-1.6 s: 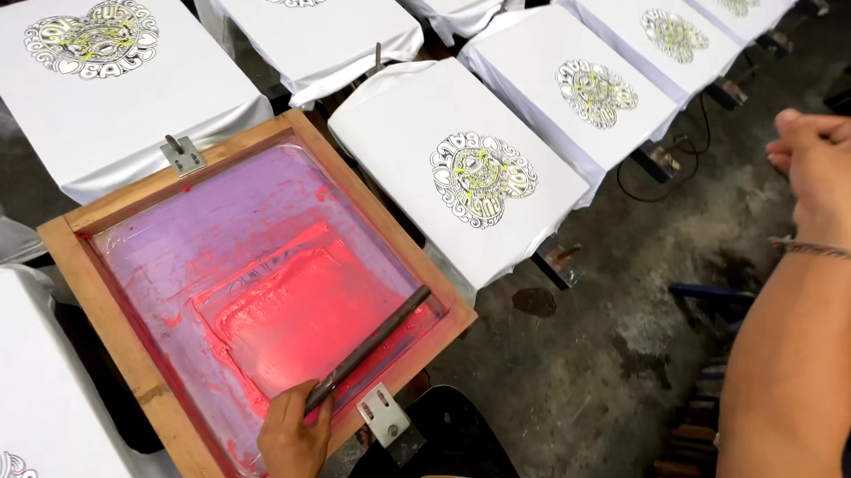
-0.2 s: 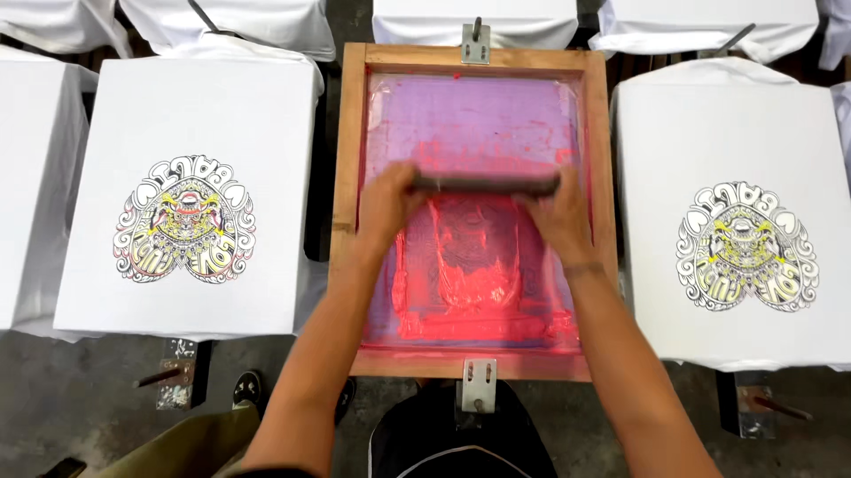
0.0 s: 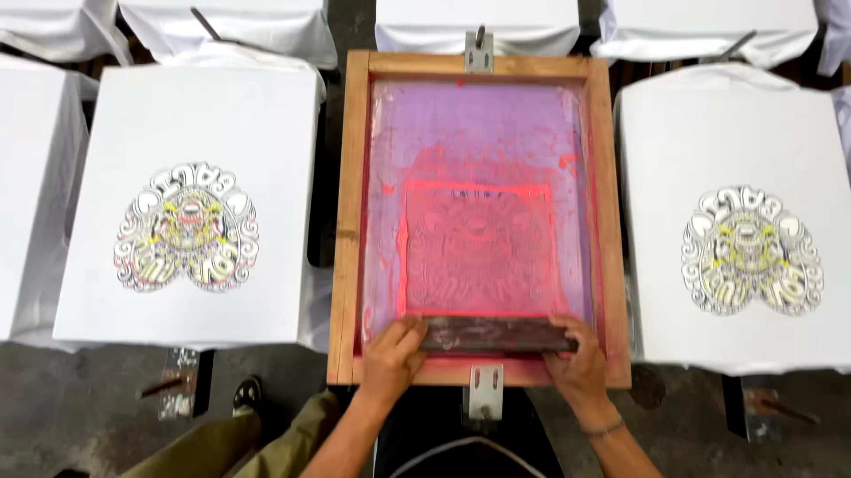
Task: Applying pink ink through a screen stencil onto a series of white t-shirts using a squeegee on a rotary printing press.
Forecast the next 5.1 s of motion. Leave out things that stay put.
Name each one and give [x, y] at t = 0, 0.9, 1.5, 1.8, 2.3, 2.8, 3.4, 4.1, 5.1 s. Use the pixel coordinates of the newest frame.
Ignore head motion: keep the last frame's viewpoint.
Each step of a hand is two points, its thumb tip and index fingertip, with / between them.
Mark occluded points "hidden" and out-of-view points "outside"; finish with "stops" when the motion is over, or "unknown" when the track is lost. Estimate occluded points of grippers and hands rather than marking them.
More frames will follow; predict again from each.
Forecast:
wooden screen printing frame: [479, 215] [471, 232] [470, 247] [505, 273] [598, 279] [567, 232] [579, 233] [579, 233] [542, 234]
dark wooden squeegee: [495, 335] [488, 230] [513, 362] [543, 378] [619, 367] [582, 330] [571, 319] [542, 194] [561, 273]
left hand: [416, 332]/[422, 316] [495, 424]/[472, 454] [330, 330]/[318, 320] [347, 344]/[345, 357] [431, 333]/[431, 330] [411, 304]/[400, 305] [514, 332]/[514, 308] [486, 199]/[475, 187] [560, 421]/[537, 447]
right hand: [548, 334]/[564, 318] [491, 249]/[449, 231] [584, 380]/[589, 344] [629, 395]/[630, 361] [706, 397]/[709, 371] [650, 348]/[662, 323] [610, 320]/[632, 294] [580, 205]/[607, 180] [558, 284]/[512, 260]

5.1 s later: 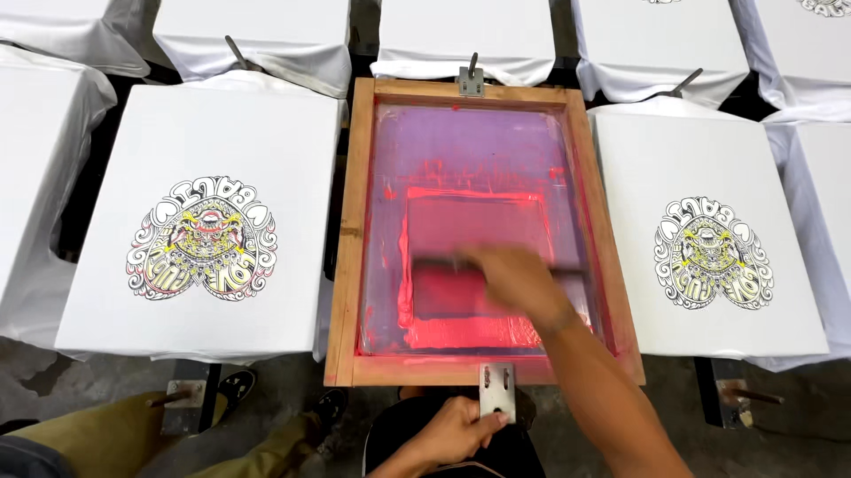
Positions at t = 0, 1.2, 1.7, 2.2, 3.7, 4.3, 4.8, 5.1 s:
wooden screen printing frame: [476, 228] [525, 234] [522, 234] [520, 233] [505, 220] [500, 227] [494, 233] [493, 243]
dark wooden squeegee: [499, 268] [567, 353] [556, 334] [551, 338] [516, 332] [548, 352] [543, 355] [541, 360]
left hand: [504, 415]/[483, 443] [374, 311]/[379, 320] [393, 315]/[385, 319] [387, 309]/[377, 319] [450, 336]/[453, 322] [529, 417]/[512, 446] [511, 417]/[491, 445] [370, 329]/[346, 317]
right hand: [495, 278]/[454, 257] [639, 382]/[642, 352] [612, 343]/[621, 320] [606, 353]/[616, 327] [562, 332]/[584, 315] [537, 359]/[499, 332] [542, 369]/[505, 341] [600, 374]/[606, 340]

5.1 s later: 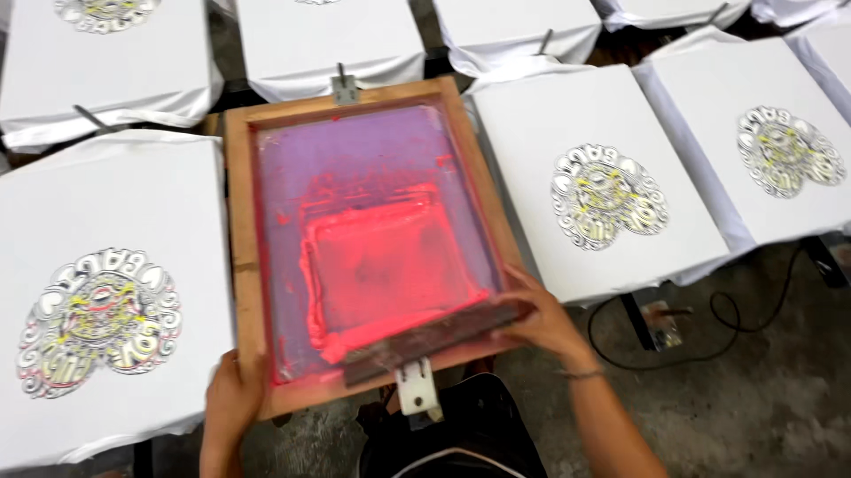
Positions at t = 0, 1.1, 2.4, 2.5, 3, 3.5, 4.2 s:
wooden screen printing frame: [370, 239] [519, 179] [494, 186] [494, 186] [491, 189] [491, 194] [499, 201]
dark wooden squeegee: [436, 339] [663, 252] [522, 135] [544, 177] [577, 241] [548, 171] [651, 267]
left hand: [261, 357]/[241, 352] [450, 291]/[420, 298] [445, 189]/[435, 181] [451, 234]/[452, 228] [559, 355]/[535, 372] [569, 358]/[559, 388] [412, 312]/[398, 325]
right hand: [493, 335]/[492, 302] [631, 268]/[634, 242] [524, 172]/[541, 149] [546, 211]/[556, 196] [543, 290]/[511, 276] [515, 212]/[474, 202] [625, 296]/[618, 268]

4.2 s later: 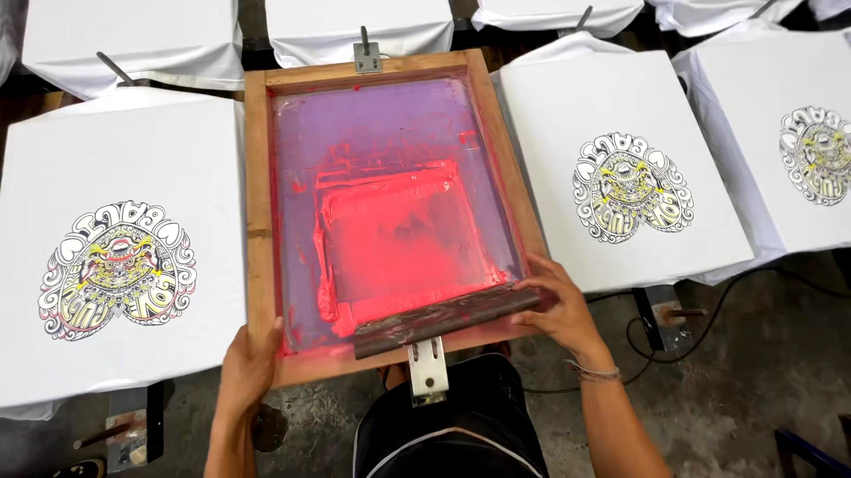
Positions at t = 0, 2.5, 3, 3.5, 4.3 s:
wooden screen printing frame: [388, 212] [462, 196] [467, 201] [468, 197] [458, 181]
dark wooden squeegee: [449, 320] [542, 400] [542, 400] [542, 400] [543, 245]
left hand: [280, 324]/[276, 334] [372, 351]/[359, 353] [497, 328]/[497, 326] [494, 328]/[491, 322] [492, 343]/[486, 335]

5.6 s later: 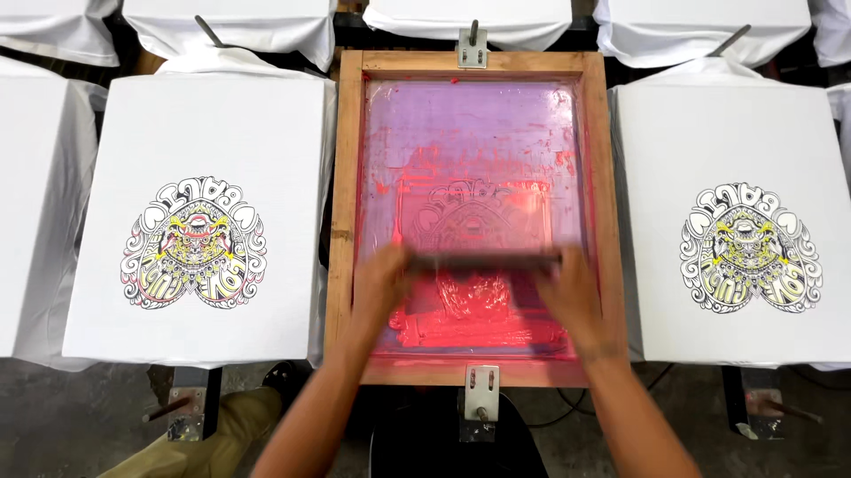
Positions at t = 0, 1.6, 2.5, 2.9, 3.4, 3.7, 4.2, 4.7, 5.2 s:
wooden screen printing frame: [476, 215] [476, 215] [459, 213] [450, 224] [537, 255] [544, 242] [519, 214] [520, 219] [519, 199]
dark wooden squeegee: [481, 260] [457, 382] [346, 345] [466, 408] outside outside [670, 444] [636, 428] [628, 231]
left hand: [415, 269]/[411, 259] outside [478, 411]/[464, 426] [340, 367]/[336, 358] [396, 360]/[392, 355] [422, 337]/[418, 334] [419, 326]/[388, 310] [415, 311]/[381, 296] [483, 229]/[482, 211]
right hand: [532, 265]/[551, 256] [540, 341]/[553, 320] [476, 282]/[430, 258] [554, 371]/[557, 338] [699, 422]/[702, 385] [678, 370]/[687, 344] [629, 346]/[646, 319] [623, 336]/[640, 311] [594, 234]/[626, 197]

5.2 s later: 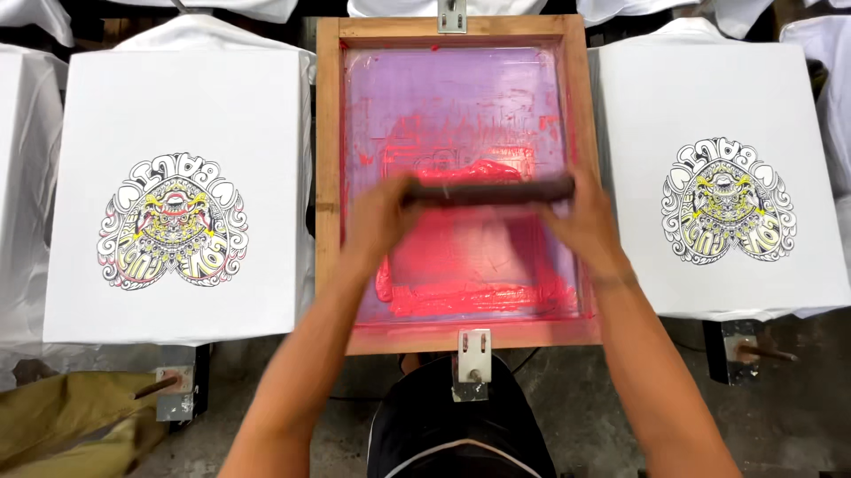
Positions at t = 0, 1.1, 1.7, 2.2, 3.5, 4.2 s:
wooden screen printing frame: [457, 183] [457, 183] [456, 192] [455, 200] [511, 207] [500, 204]
dark wooden squeegee: [487, 191] [478, 295] [478, 303] [476, 270] [563, 314] [545, 306]
left hand: [422, 213]/[418, 194] [403, 309]/[404, 292] [480, 379]/[464, 411] [478, 386]/[459, 421] [393, 311]/[382, 300] [392, 296]/[369, 283]
right hand: [535, 213]/[561, 174] [535, 305]/[553, 289] [474, 316]/[434, 291] [481, 281]/[436, 259] [632, 339]/[641, 315] [607, 316]/[617, 293]

